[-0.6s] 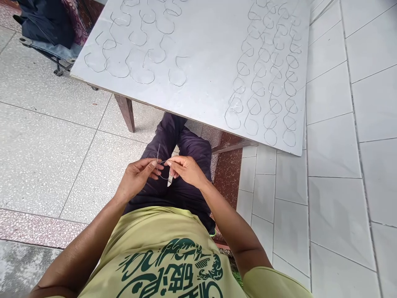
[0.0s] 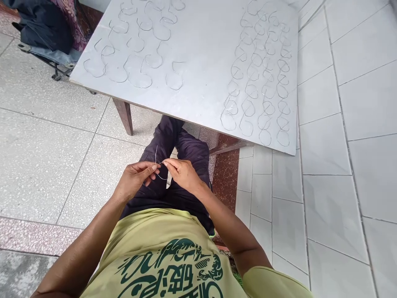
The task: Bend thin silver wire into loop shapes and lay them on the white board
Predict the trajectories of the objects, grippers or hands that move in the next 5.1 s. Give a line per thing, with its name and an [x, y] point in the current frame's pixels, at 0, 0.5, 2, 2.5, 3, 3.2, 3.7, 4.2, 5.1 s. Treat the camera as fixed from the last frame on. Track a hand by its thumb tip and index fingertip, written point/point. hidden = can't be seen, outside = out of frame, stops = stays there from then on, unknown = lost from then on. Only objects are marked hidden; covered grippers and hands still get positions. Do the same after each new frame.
thin silver wire loop: [160, 166] [189, 145] outside stops
thin silver wire loop: hidden outside outside outside [199, 55] [199, 68] [194, 99] [201, 116] [172, 138]
left hand: [157, 167]/[159, 169] [161, 158]/[161, 155] unknown
right hand: [163, 164]/[159, 167] [196, 146]/[192, 149] unknown

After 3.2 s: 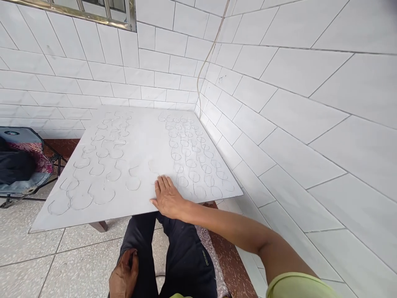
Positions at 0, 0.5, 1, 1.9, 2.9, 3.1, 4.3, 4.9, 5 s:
thin silver wire loop: [155, 172] [158, 194] [168, 206] [147, 248] [143, 285] [145, 289] [147, 282] outside outside
left hand: [133, 255]/[136, 253] [136, 256]/[139, 254] [137, 256]/[139, 254] [148, 248]/[147, 240] [149, 279]/[151, 282] [152, 282]/[153, 288] [144, 296]/[149, 293] [147, 295]/outside [145, 294]/outside
right hand: [150, 200]/[155, 182] [163, 212]/[158, 205] [167, 214]/[159, 211] [160, 253]/[158, 254] [150, 258]/[145, 256] [145, 264]/[146, 269] [147, 245]/[160, 261] [154, 263]/[148, 255] [152, 276]/[143, 275]

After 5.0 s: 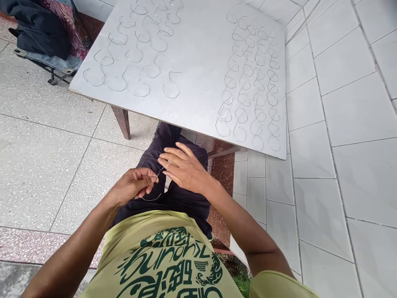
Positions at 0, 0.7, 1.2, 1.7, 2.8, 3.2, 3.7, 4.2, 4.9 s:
thin silver wire loop: [158, 180] [157, 184] [158, 180] [161, 180] [162, 175] [163, 176] [160, 163] [158, 171] [158, 167]
left hand: [159, 177]/[157, 182] [159, 176]/[157, 181] [159, 174]/[156, 179] [161, 174]/[160, 179] [161, 172]/[161, 171] [164, 174]/[164, 175] [158, 168]/[157, 171] [156, 170]/[161, 169] [156, 179]/[158, 177]
right hand: [167, 170]/[159, 166] [169, 176]/[166, 179] [173, 174]/[161, 174] [177, 175]/[163, 177] [178, 166]/[171, 162] [166, 167]/[162, 170] [164, 170]/[163, 179] [165, 169]/[171, 182] [165, 164]/[171, 178]

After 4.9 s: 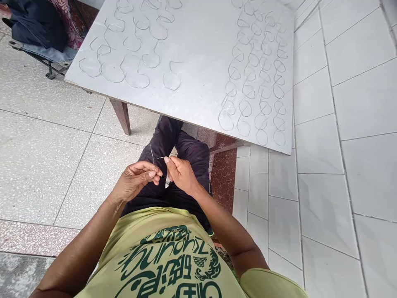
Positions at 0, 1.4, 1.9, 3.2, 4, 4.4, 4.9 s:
thin silver wire loop: [158, 161] [157, 168] [163, 176] [166, 182] [163, 166] stops
left hand: [156, 174]/[158, 172] [156, 165]/[158, 168] [163, 174]/[163, 179] [164, 175]/[163, 181] [160, 162]/[163, 166] [157, 158]/[162, 165] [157, 157]/[159, 165]
right hand: [165, 159]/[171, 173] [166, 159]/[168, 170] [156, 164]/[159, 162] [160, 158]/[162, 160] [171, 163]/[167, 165] [174, 163]/[168, 162] [171, 164]/[165, 162]

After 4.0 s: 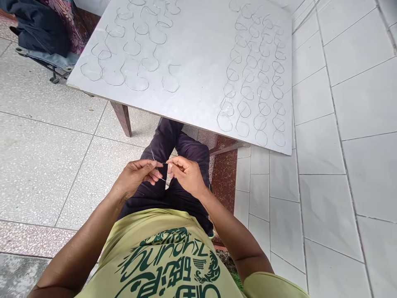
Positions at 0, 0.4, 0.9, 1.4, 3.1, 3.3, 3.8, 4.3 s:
thin silver wire loop: [161, 167] [160, 164] [159, 165] [164, 158] hidden hidden hidden [231, 12]
thin silver wire loop: [171, 79] [171, 79] [171, 79] [171, 79] [171, 79] [171, 79] [171, 105] [176, 129]
left hand: [158, 164]/[162, 167] [155, 160]/[161, 166] [155, 159]/[158, 167] [150, 156]/[156, 162] [147, 156]/[149, 154] [149, 157]/[150, 157] [152, 161]/[154, 162] [161, 135]/[164, 133]
right hand: [169, 165]/[166, 166] [173, 164]/[167, 164] [169, 166]/[163, 163] [176, 158]/[172, 159] [227, 10]/[223, 19] [181, 71]/[180, 72] [174, 124]/[169, 117] [185, 132]/[179, 133]

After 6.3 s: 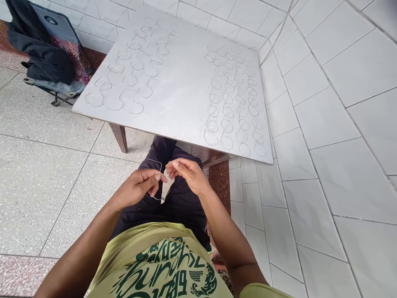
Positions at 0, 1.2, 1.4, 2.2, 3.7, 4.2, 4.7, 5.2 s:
thin silver wire loop: [157, 178] [158, 171] [160, 174] [160, 176] [165, 198] [168, 201] [165, 182] [165, 186]
left hand: [161, 176]/[168, 182] [158, 174]/[164, 174] [159, 175]/[164, 175] [160, 181]/[162, 179] [161, 190]/[156, 208] [164, 192]/[159, 209] [168, 187]/[170, 190] [165, 191]/[169, 188]
right hand: [176, 163]/[168, 168] [165, 178]/[164, 180] [166, 179]/[163, 182] [166, 179]/[160, 181] [160, 183]/[161, 183] [170, 178]/[162, 182] [172, 178]/[169, 184] [169, 180]/[166, 186]

